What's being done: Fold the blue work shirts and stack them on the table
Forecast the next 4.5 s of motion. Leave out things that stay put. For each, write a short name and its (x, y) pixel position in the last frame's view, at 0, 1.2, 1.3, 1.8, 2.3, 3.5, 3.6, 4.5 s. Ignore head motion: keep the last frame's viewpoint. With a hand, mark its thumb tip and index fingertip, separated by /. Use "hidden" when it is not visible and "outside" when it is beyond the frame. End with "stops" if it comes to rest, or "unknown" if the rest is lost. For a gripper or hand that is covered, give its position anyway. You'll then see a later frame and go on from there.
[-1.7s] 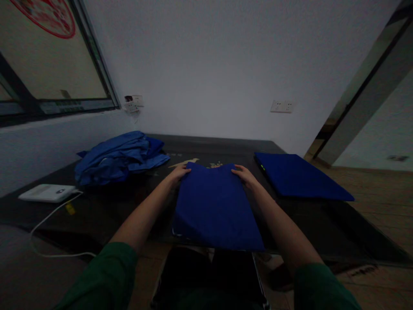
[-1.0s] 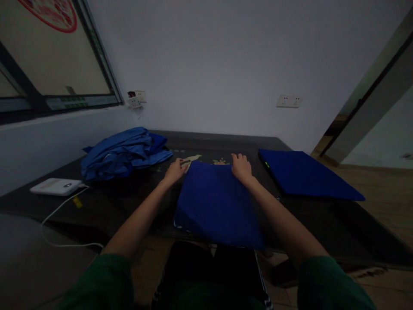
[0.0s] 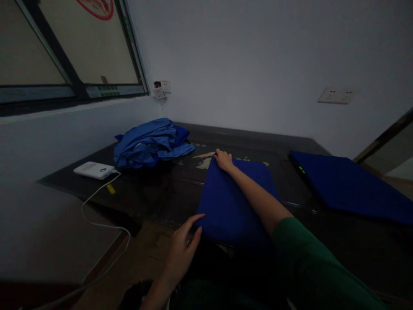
dark blue folded work garment: (236, 198) (236, 201) (236, 203) (237, 203) (239, 200) (243, 192) (243, 187) (245, 186)
left hand: (202, 228)/(206, 216) (220, 159)/(218, 162) (219, 159)/(218, 162) (218, 162)/(217, 161) (229, 170)/(228, 163) (234, 203)/(237, 191) (235, 197)/(238, 186) (248, 211)/(245, 191)
right hand: (215, 157)/(215, 155) (260, 164)/(257, 164) (260, 165)/(257, 164) (257, 165)/(256, 164) (248, 171)/(250, 163) (257, 198)/(260, 186) (256, 193)/(260, 181) (246, 210)/(245, 190)

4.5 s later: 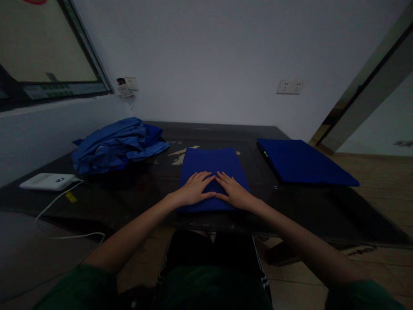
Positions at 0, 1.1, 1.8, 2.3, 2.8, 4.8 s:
dark blue folded work garment: (213, 175) (213, 177) (214, 180) (212, 182) (245, 165) (275, 148)
left hand: (215, 196)/(214, 179) (216, 215)/(216, 185) (182, 164)/(186, 164) (192, 159)/(196, 161) (224, 141)/(227, 140) (94, 141)/(92, 139)
right hand: (215, 197)/(215, 179) (216, 208)/(215, 185) (248, 182)/(247, 173) (243, 183)/(244, 170) (284, 163)/(283, 150) unknown

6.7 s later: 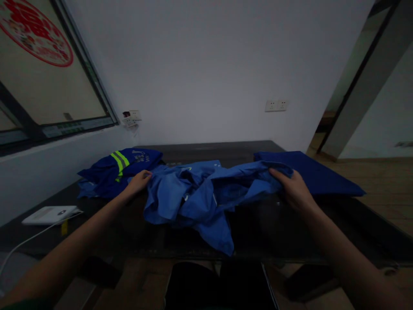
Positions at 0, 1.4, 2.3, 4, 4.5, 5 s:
light blue work shirt with reflective stripes: (203, 196) (210, 219) (216, 215) (218, 227) stops
right hand: (268, 170)/(267, 168) (269, 183)/(265, 184) (275, 183)/(272, 182) (270, 214)/(261, 205) (269, 215)/(260, 202) (269, 210)/(263, 201)

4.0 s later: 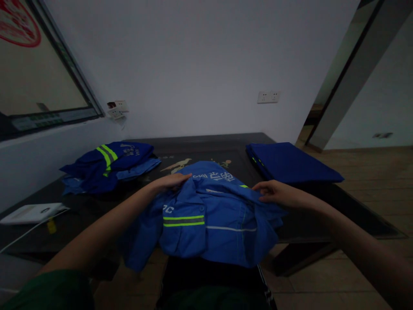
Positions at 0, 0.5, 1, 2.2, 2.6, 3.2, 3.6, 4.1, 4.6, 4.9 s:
light blue work shirt with reflective stripes: (210, 215) (208, 216) (210, 216) (210, 215) (211, 221) (210, 159) hidden (212, 169) (195, 185) hidden
right hand: (259, 201)/(251, 193) (257, 202)/(250, 190) (258, 197)/(253, 189) (269, 194)/(262, 194) (271, 203)/(270, 205) (306, 53)/(307, 46) outside outside outside/(312, 0) outside

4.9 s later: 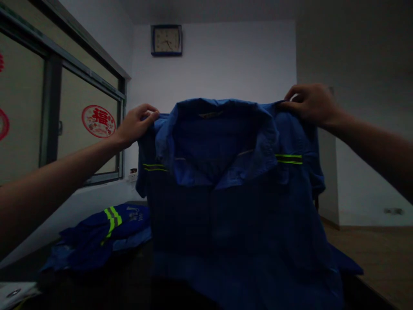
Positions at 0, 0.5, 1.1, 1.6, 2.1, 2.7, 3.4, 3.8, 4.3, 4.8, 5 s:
light blue work shirt with reflective stripes: (219, 220) (213, 270) (211, 281) (213, 299) (212, 297) (211, 296) (211, 292) (211, 295) (211, 285) stops

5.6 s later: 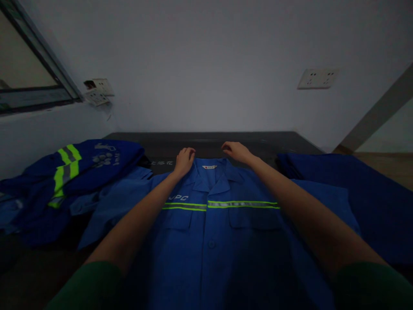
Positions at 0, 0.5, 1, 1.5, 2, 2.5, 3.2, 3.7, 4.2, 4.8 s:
light blue work shirt with reflective stripes: (211, 245) (212, 243) (212, 246) (212, 250) (211, 254) (209, 257) (209, 260) (211, 255) (211, 255) (205, 248)
left hand: (194, 156)/(196, 154) (198, 172)/(196, 163) (198, 174)/(199, 164) (205, 190)/(201, 176) (131, 179)/(133, 172) (130, 186)/(130, 184) (86, 189)/(95, 173) (141, 214)/(147, 197) unknown
right hand: (225, 154)/(222, 151) (224, 169)/(223, 169) (219, 172)/(215, 169) (208, 192)/(209, 190) (195, 185)/(190, 177) unknown

